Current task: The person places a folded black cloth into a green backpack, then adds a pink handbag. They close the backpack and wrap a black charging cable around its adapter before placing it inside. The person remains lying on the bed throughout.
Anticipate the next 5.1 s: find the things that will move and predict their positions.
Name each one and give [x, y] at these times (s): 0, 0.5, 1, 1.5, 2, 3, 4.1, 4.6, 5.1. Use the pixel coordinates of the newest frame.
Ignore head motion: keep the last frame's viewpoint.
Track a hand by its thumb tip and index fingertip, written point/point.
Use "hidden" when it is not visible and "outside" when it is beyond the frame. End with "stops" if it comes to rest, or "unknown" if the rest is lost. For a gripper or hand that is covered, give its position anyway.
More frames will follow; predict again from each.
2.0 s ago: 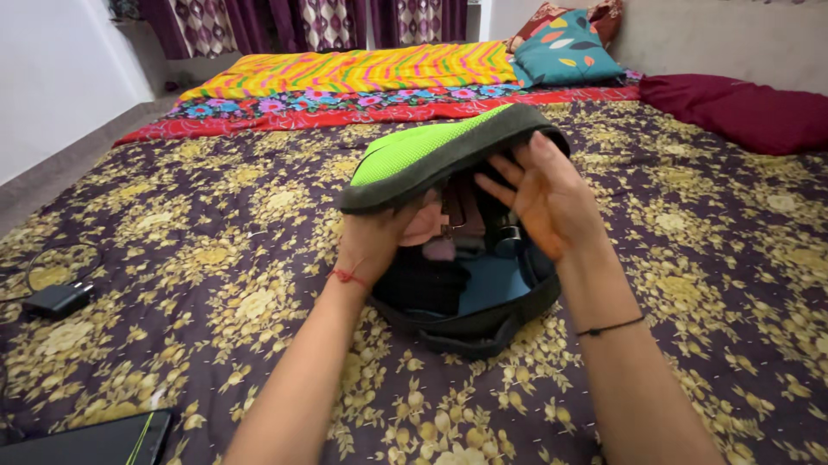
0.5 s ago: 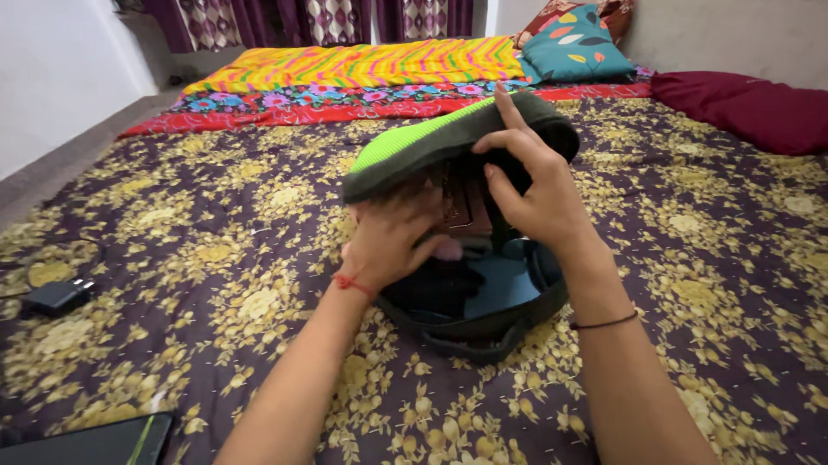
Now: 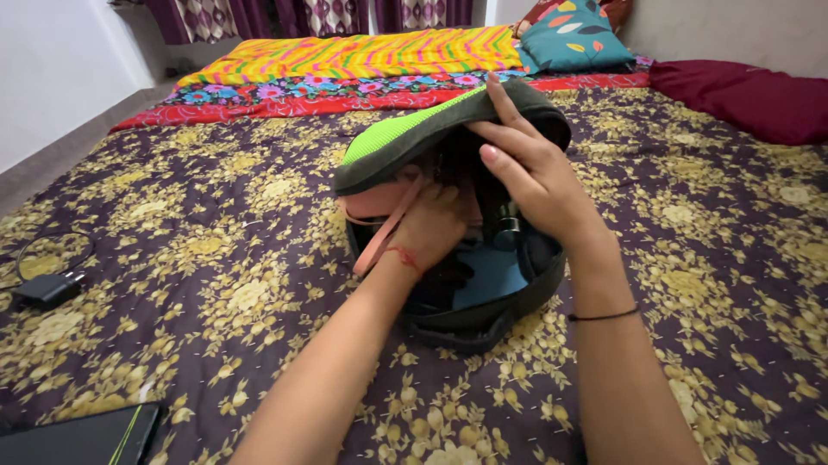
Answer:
pink handbag: [382, 201] [388, 203] [390, 204] [390, 204] [393, 206] [372, 205] [392, 204] [414, 196] [414, 196]
left hand: [458, 223]/[455, 213] [470, 217]/[469, 198] [484, 213]/[485, 198] [473, 205]/[482, 185] [419, 277]/[400, 233] [446, 198]/[458, 185] [372, 213]/[328, 177] [390, 212]/[358, 168] [381, 196]/[360, 178]
right hand: [487, 154]/[472, 129] [519, 129]/[481, 132] [521, 129]/[479, 131] [525, 130]/[480, 136] [516, 134]/[476, 134] [511, 136]/[477, 135] [481, 159]/[488, 138] [514, 136]/[496, 129] [513, 141]/[493, 136]

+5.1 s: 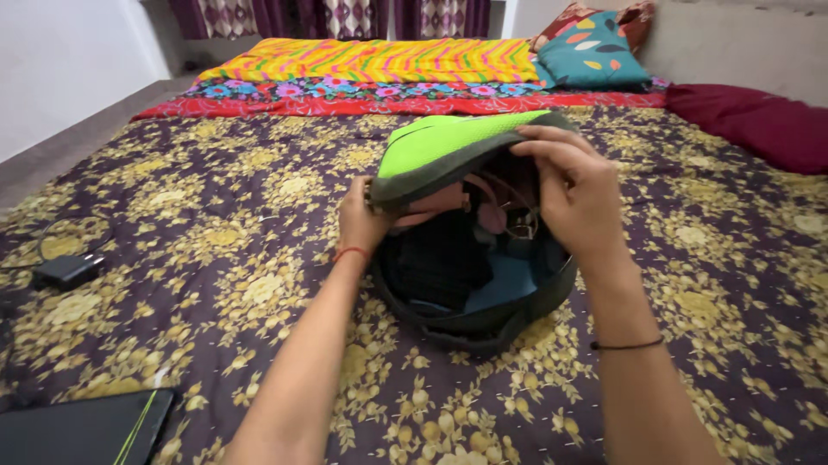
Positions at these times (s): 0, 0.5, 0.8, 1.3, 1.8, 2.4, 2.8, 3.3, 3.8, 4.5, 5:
green and black backpack: [475, 226] [471, 228] [473, 224] [462, 221] [469, 226] [465, 228] [464, 227] [466, 227] [466, 228] [454, 229] [454, 229]
pink handbag: [433, 201] [433, 201] [432, 197] [431, 179] [421, 189] [427, 201] hidden hidden hidden hidden hidden
left hand: [394, 201]/[374, 182] [378, 189]/[359, 196] [425, 228]/[423, 220] [461, 213]/[461, 187] [439, 226]/[432, 205] [355, 196]/[354, 186] [354, 206]/[348, 194] [355, 222]/[363, 191] [348, 238]/[350, 204] [295, 234]/[273, 202] [216, 242]/[182, 209]
right hand: [540, 152]/[520, 146] [538, 156]/[520, 140] [534, 156]/[515, 129] [504, 171]/[491, 133] [508, 173]/[497, 139] [522, 173]/[513, 165] [513, 217]/[507, 198] [513, 238]/[496, 203] [462, 251]/[467, 214] [339, 287]/[329, 232] [253, 310]/[252, 255]

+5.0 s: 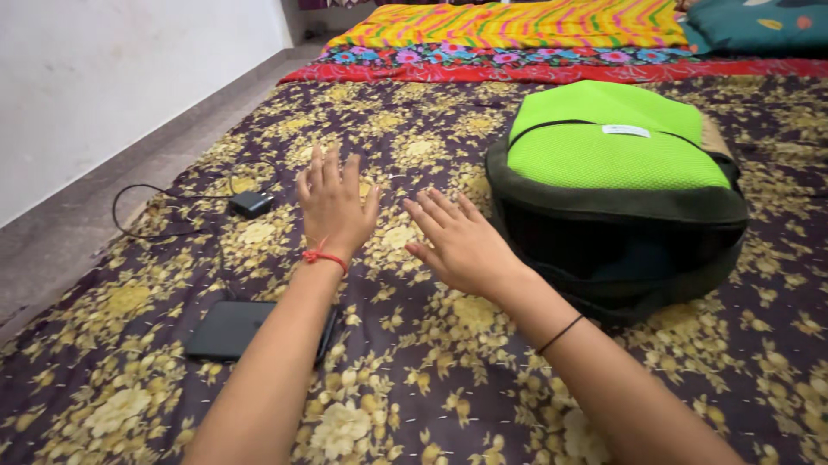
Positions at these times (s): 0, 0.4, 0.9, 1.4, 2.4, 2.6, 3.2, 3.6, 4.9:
black charger with cable: [250, 204] [250, 204] [267, 206] [275, 211] [314, 202] [351, 197] [441, 183] [469, 181] [611, 190]
left hand: [376, 188]/[353, 157] [318, 210]/[292, 183] [286, 219]/[260, 204] [279, 222]/[262, 205] [325, 213]/[293, 193] [361, 202]/[333, 180] [449, 189]/[421, 183] [476, 184]/[454, 169] [625, 218]/[647, 150]
right hand: [410, 247]/[410, 201] [339, 258]/[349, 214] [325, 258]/[334, 219] [306, 262]/[311, 225] [343, 239]/[351, 212] [393, 214]/[401, 195] [475, 185]/[468, 176] [494, 196]/[494, 152] [619, 171]/[599, 178]

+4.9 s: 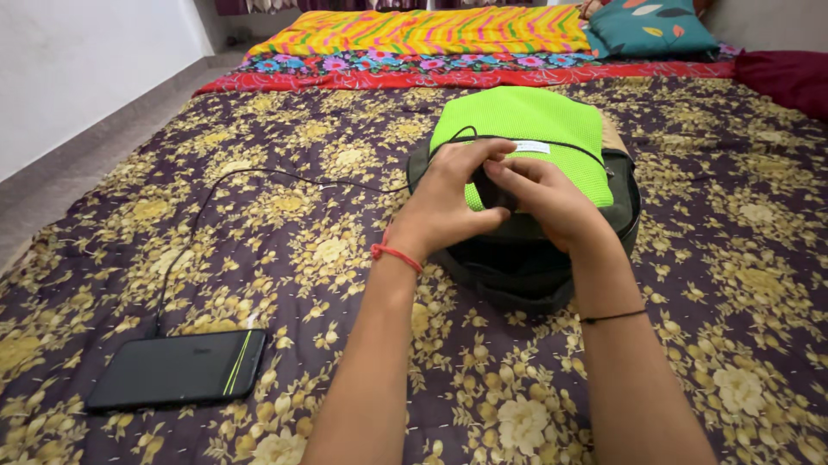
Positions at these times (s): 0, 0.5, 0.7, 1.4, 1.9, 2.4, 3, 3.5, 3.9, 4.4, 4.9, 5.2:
black charger with cable: [493, 185] [519, 191] [516, 200] [506, 223] [510, 237] [504, 245] [497, 244] [504, 220] [506, 220] [508, 223] [509, 236] [504, 232]
left hand: [500, 211]/[510, 146] [503, 207]/[489, 143] [484, 182]/[489, 130] [473, 172]/[479, 161] [461, 174]/[466, 162] [455, 162]/[459, 153] [435, 154]/[437, 148] [484, 182]/[481, 177] [488, 204]/[489, 200] [484, 211]/[495, 197] [491, 185]/[482, 182] [489, 188]/[488, 182]
right hand: [494, 167]/[483, 173] [525, 165]/[503, 164] [520, 182]/[498, 179] [502, 178]/[485, 194] [520, 162]/[491, 173] [507, 161]/[475, 163] [492, 171]/[469, 177] [526, 149]/[506, 131] [520, 152]/[508, 132] [511, 157]/[504, 132] [493, 180]/[481, 166] [499, 166]/[481, 157]

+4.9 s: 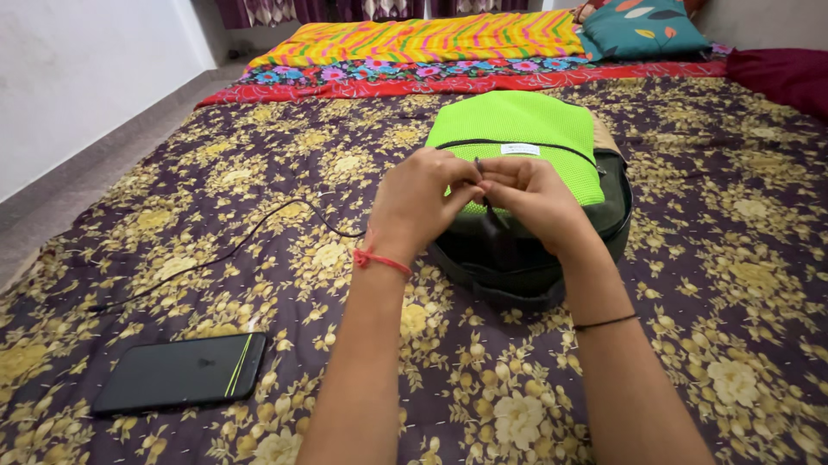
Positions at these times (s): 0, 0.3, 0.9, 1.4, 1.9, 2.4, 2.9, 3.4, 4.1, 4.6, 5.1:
black charger with cable: [499, 238] [495, 234] [497, 239] [493, 241] [497, 243] [485, 223] [490, 219] [487, 222] [480, 226] [487, 228] [486, 236]
left hand: [479, 189]/[471, 185] [477, 191]/[476, 186] [455, 165]/[453, 156] [459, 159]/[460, 151] [457, 155]/[463, 148] [457, 168]/[467, 170] [471, 197]/[473, 190] [464, 200]/[467, 198] [472, 188]/[467, 176] [474, 180]/[468, 172] [458, 156]/[459, 147]
right hand: [482, 184]/[471, 170] [487, 170]/[470, 162] [478, 184]/[453, 178] [490, 179]/[469, 180] [490, 176]/[464, 174] [498, 156]/[473, 135] [497, 151]/[483, 130] [483, 164]/[471, 144] [490, 158]/[474, 141] [480, 174]/[463, 157] [484, 167]/[458, 174]

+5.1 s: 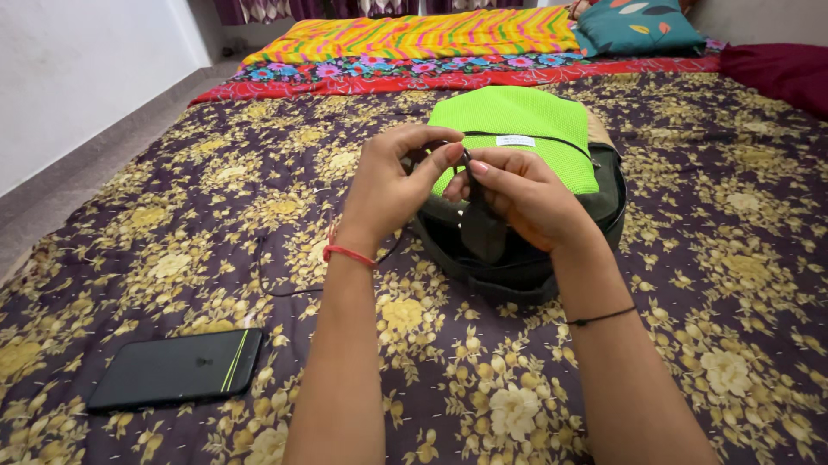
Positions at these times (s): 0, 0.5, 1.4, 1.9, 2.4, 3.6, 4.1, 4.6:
black charger with cable: [483, 232] [478, 230] [477, 232] [488, 228] [489, 217] stops
left hand: [455, 153]/[455, 144] [455, 157]/[456, 151] [452, 148]/[458, 146] [451, 152]/[466, 151] [463, 171]/[477, 166] [461, 194]/[471, 184] [458, 189]/[459, 187] [453, 196]/[456, 192]
right hand: [481, 164]/[455, 171] [479, 171]/[458, 175] [482, 166]/[458, 175] [488, 158]/[458, 163] [496, 140]/[468, 136] [485, 147]/[469, 144] [488, 146]/[471, 141] [492, 146]/[477, 139]

